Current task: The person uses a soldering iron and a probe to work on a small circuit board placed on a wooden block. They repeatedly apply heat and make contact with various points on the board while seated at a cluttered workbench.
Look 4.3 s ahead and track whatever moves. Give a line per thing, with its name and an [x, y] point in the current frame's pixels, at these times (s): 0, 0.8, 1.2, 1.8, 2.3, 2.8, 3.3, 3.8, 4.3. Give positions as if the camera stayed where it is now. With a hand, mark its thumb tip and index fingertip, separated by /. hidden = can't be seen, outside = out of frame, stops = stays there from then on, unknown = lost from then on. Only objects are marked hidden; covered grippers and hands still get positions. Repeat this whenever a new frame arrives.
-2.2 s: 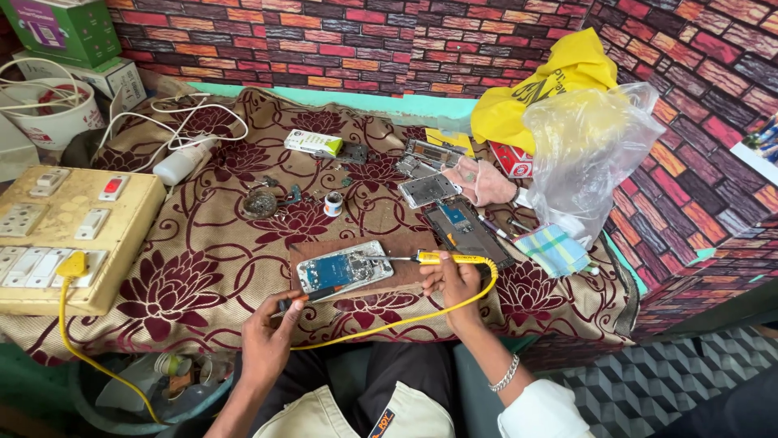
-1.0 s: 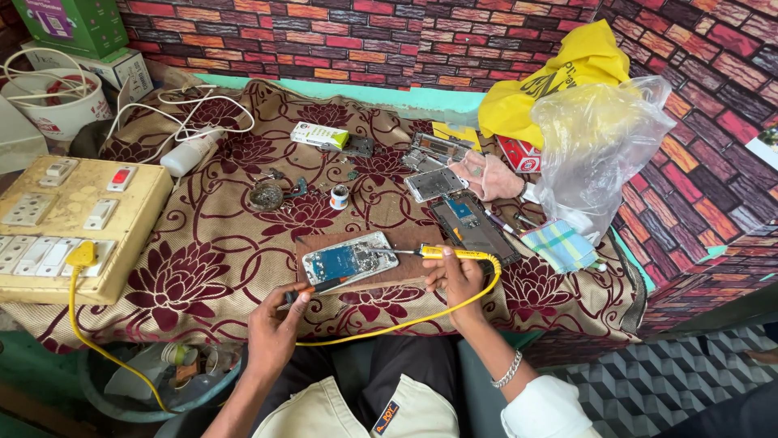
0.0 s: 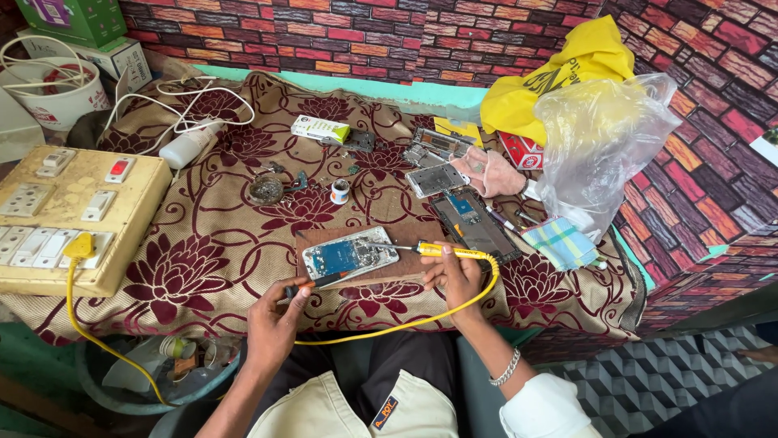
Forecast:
yellow soldering iron: [432, 249] [456, 247] stops
right hand: [449, 247]/[435, 244] [471, 244]/[460, 242] [471, 243]/[460, 243] [475, 242]/[463, 237] stops

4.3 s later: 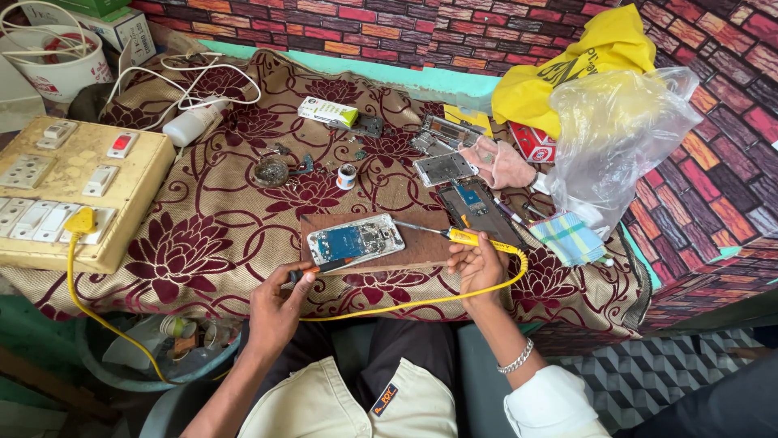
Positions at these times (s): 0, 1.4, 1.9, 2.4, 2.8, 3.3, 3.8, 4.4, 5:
yellow soldering iron: [462, 236] [440, 246] stops
right hand: [485, 234]/[466, 232] [461, 244]/[446, 240] stops

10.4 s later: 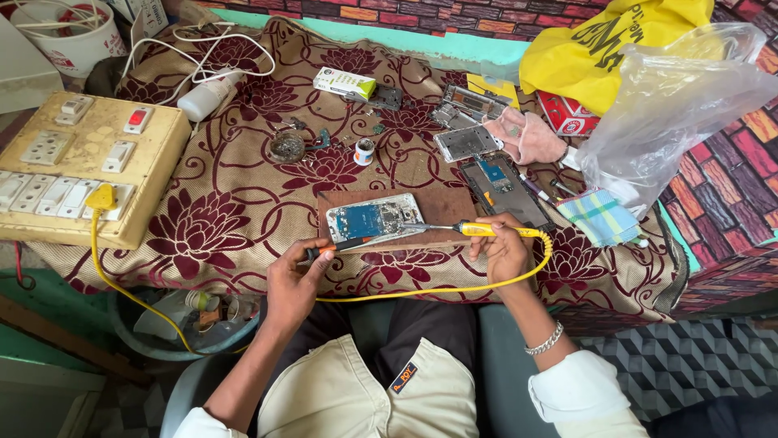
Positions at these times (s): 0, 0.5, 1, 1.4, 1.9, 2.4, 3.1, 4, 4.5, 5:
black and orange probe screwdriver: [343, 246] [343, 244] [343, 245] [342, 246] [329, 249] [305, 234] [311, 233] stops
left hand: [331, 253]/[326, 240] [330, 252]/[326, 240] [332, 255]/[326, 242] [328, 256]/[324, 243] [310, 248]/[314, 240] [284, 238]/[294, 232] [293, 240]/[303, 239] stops

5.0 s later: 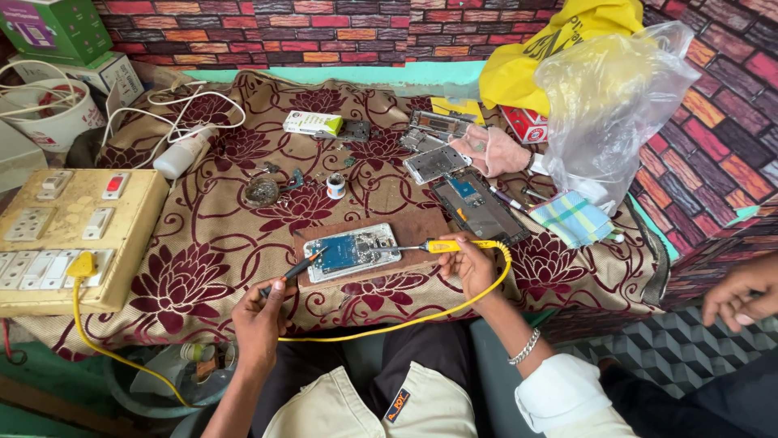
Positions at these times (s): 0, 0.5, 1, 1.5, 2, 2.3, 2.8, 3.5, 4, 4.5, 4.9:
black and orange probe screwdriver: [295, 270] [295, 271] [294, 270] [296, 270] [294, 270] [295, 271] [294, 270] [311, 276] stops
left hand: [279, 280]/[287, 278] [280, 280]/[287, 277] [280, 280]/[287, 276] [281, 279]/[288, 276] [281, 279]/[287, 277] [281, 280]/[288, 277] [282, 281]/[288, 278] [295, 280]/[296, 279] [298, 284]/[296, 278] [298, 285]/[296, 277] [304, 289]/[300, 279]

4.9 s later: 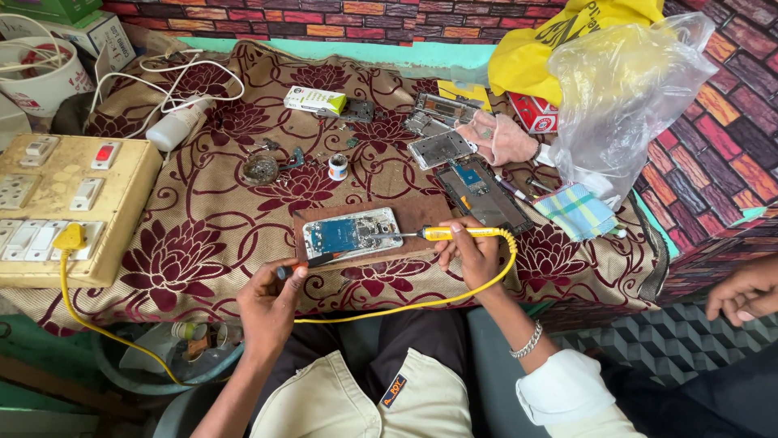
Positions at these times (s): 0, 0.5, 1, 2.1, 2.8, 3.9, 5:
black and orange probe screwdriver: [315, 262] [316, 263] [333, 275] [332, 280] [332, 279] [335, 275] [286, 257]
left hand: [303, 272]/[298, 262] [306, 275]/[300, 263] [326, 296]/[321, 295] [328, 298]/[319, 311] [330, 299]/[322, 302] [331, 300]/[331, 289] [290, 269]/[277, 274]

